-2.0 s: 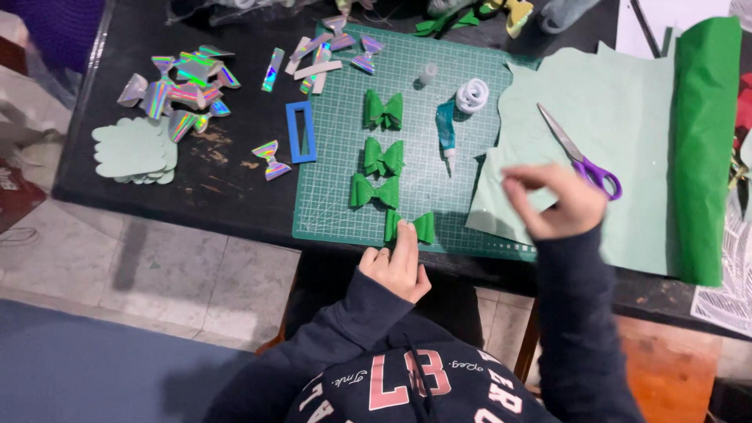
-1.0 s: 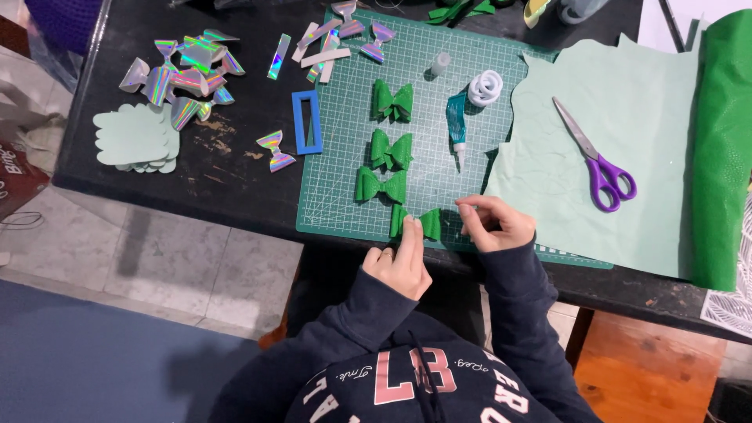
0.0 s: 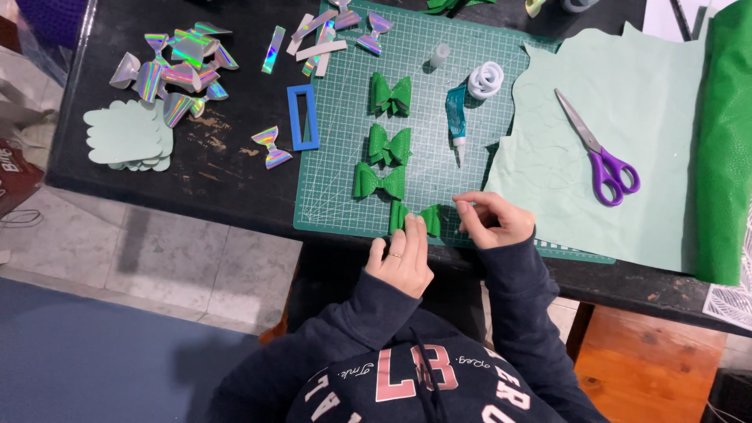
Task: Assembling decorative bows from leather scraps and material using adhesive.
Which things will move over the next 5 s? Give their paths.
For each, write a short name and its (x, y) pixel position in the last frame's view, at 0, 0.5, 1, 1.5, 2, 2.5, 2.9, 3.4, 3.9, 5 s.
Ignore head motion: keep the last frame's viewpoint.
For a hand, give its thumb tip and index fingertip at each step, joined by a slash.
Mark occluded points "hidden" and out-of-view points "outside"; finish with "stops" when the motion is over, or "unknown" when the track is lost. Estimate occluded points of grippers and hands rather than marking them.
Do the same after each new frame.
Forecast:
green leather bow: (416, 219) (416, 219) (416, 219) (416, 219) (416, 219) (416, 219) (424, 221) (436, 221) stops
teal glue tube: (456, 119) (456, 119) (456, 119) (456, 119) (456, 119) (456, 119) (456, 119) (456, 119) (456, 119) (497, 179)
left hand: (418, 253)/(415, 216) (420, 255)/(415, 217) (420, 253)/(415, 216) (418, 254)/(415, 217) (415, 254)/(415, 217) (415, 256)/(417, 218) (407, 243)/(409, 214) (423, 236)/(422, 201) (416, 233)/(422, 208) (466, 268)/(447, 218)
right hand: (461, 203)/(460, 197) (458, 205)/(458, 198) (457, 204)/(456, 197) (456, 204)/(456, 197) (456, 204)/(456, 197) (436, 236)/(433, 209) (444, 238)/(443, 206) (463, 208)/(453, 204) (463, 120)/(475, 120) (493, 188)/(486, 180)

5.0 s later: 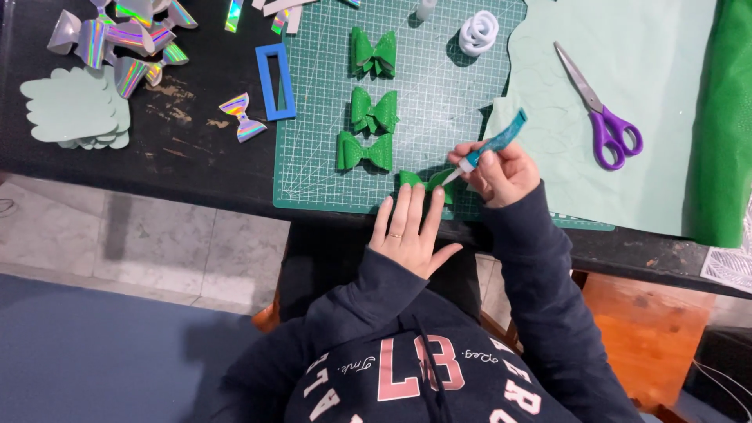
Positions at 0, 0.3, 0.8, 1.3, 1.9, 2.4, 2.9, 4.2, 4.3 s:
green leather bow: (425, 184) (425, 186) (426, 187) (424, 189) (424, 190) (424, 190) (424, 189) (439, 175) (439, 175)
teal glue tube: (493, 143) (484, 152) (471, 168) (468, 170) (468, 171) (469, 169) (471, 167) (450, 95) (450, 95)
right hand: (487, 152)/(480, 142) (469, 165)/(464, 156) (458, 179)/(455, 169) (456, 180)/(453, 172) (457, 180)/(453, 172) (458, 179)/(455, 171) (461, 178)/(457, 169) (498, 30)/(507, 13) (495, 31)/(507, 17)

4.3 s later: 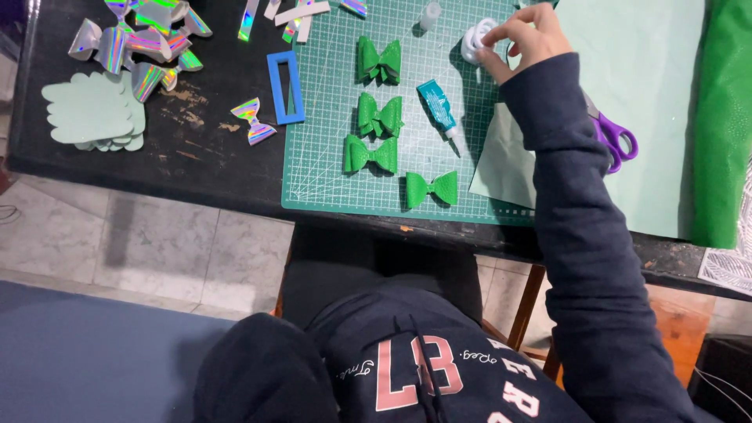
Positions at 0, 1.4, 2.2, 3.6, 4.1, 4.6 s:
green leather bow: (431, 189) (431, 189) (431, 189) (420, 206) (419, 204) (420, 197)
white hair tie: (478, 36) (442, 207) (452, 214) (431, 200) (427, 200) (426, 192)
left hand: (225, 365)/(199, 348) (431, 212)/(420, 201) (434, 212)/(428, 188) (419, 202)/(416, 186) (417, 202)/(413, 186) (415, 208)/(426, 192)
right hand: (482, 58)/(493, 46) (451, 214)/(478, 200) (454, 206)/(483, 201) (439, 199)/(451, 187) (430, 201)/(443, 185) (431, 198)/(444, 182)

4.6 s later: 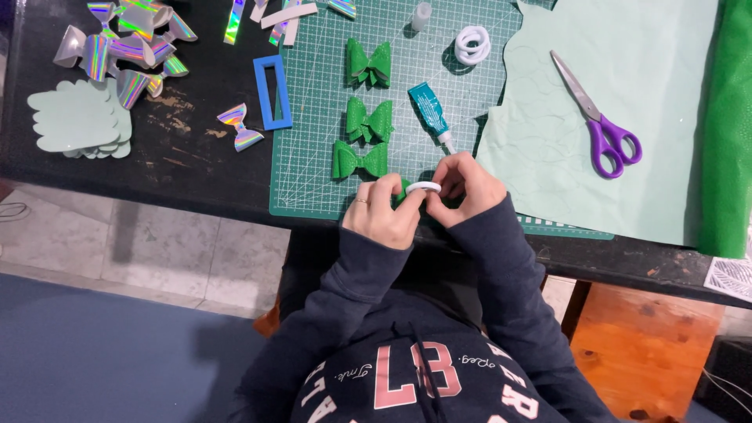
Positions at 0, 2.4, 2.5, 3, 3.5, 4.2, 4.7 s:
white hair tie: (423, 187) (432, 199) (435, 197) (432, 196) (430, 195) stops
narrow green leather strip: hidden hidden hidden hidden hidden (526, 41) (487, 167)
left hand: (411, 204)/(422, 187) (415, 237)/(423, 194) stops

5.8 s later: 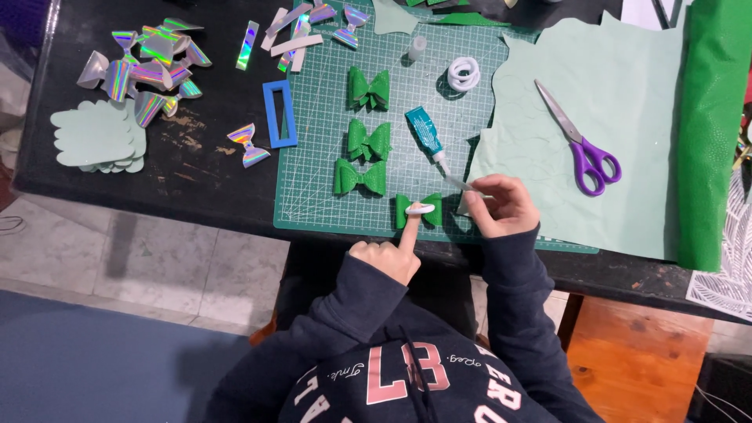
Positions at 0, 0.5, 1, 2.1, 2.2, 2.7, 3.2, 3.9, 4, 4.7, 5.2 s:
narrow green leather strip: (464, 186) (474, 186) (493, 196) (478, 193) (479, 194) (483, 194) (475, 195) (472, 195) stops
right hand: (470, 195)/(482, 181) (483, 198)/(494, 190) (484, 199)/(507, 179) (476, 201)/(501, 189) (477, 201)/(503, 190) (484, 197)/(510, 190) (475, 202)/(493, 196) stops

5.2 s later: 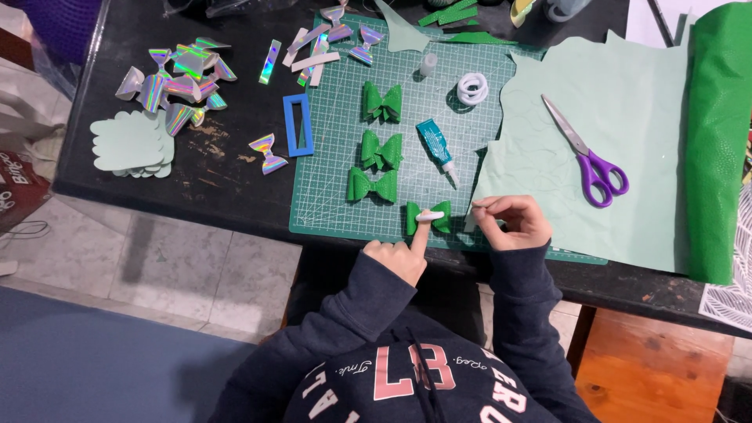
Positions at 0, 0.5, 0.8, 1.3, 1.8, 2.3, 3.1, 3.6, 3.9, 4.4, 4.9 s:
narrow green leather strip: (478, 206) (479, 206) hidden hidden hidden hidden hidden hidden hidden (452, 246) (425, 259)
left hand: (411, 253)/(423, 211) (412, 252)/(423, 211) (412, 251)/(425, 211) (408, 247)/(419, 216) (408, 251)/(421, 220) (412, 251)/(422, 218) (409, 251)/(422, 219) (416, 252)/(430, 216) (417, 251)/(429, 216) (430, 255)/(434, 239) (420, 240)/(421, 234)
right hand: (480, 209)/(496, 206) (480, 210)/(496, 200) (460, 236)/(455, 228) (450, 238)/(444, 227) (451, 250)/(442, 237) (451, 252)/(445, 236) (451, 249)/(444, 237) (453, 240)/(451, 232) (465, 239)/(461, 229) (475, 244)/(493, 234) (452, 160)/(460, 146)

